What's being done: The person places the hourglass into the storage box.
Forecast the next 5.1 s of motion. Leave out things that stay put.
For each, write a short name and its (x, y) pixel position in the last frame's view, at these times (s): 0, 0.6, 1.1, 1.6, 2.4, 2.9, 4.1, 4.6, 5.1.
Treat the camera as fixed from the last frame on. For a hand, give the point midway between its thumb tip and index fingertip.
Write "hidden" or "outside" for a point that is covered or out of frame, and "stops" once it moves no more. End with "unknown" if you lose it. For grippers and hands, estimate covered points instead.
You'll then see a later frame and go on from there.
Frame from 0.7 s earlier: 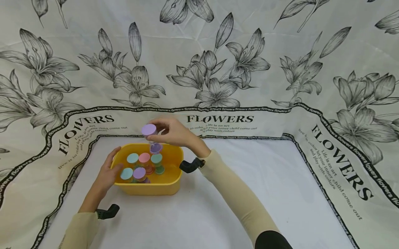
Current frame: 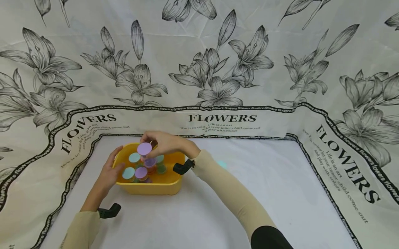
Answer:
purple hourglass: (147, 154) (147, 162) (149, 162) (152, 164) (155, 174) stops
right hand: (150, 152) (150, 159) (152, 160) (156, 163) (162, 174) (162, 176) (162, 173) (160, 171) (166, 149)

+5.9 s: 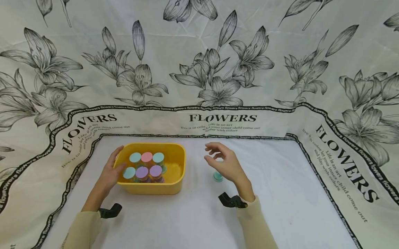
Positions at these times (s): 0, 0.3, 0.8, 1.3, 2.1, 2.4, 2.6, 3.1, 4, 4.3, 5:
teal hourglass: (219, 173) (219, 173) (219, 173) (220, 171) (219, 172) (220, 173) (219, 173) (219, 173) (208, 162) (203, 152) (183, 141)
right hand: (211, 152) (225, 158) (229, 162) (227, 167) (225, 168) (225, 168) (225, 168) (225, 167) (214, 156) (208, 146) (189, 135)

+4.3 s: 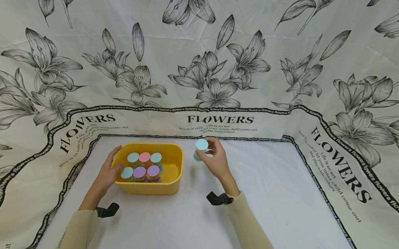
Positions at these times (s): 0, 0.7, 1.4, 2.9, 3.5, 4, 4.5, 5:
teal hourglass: (201, 150) (182, 138) (167, 140) (164, 158) (164, 163) (163, 173) stops
right hand: (206, 145) (188, 134) (172, 135) (168, 156) (169, 161) (168, 172) stops

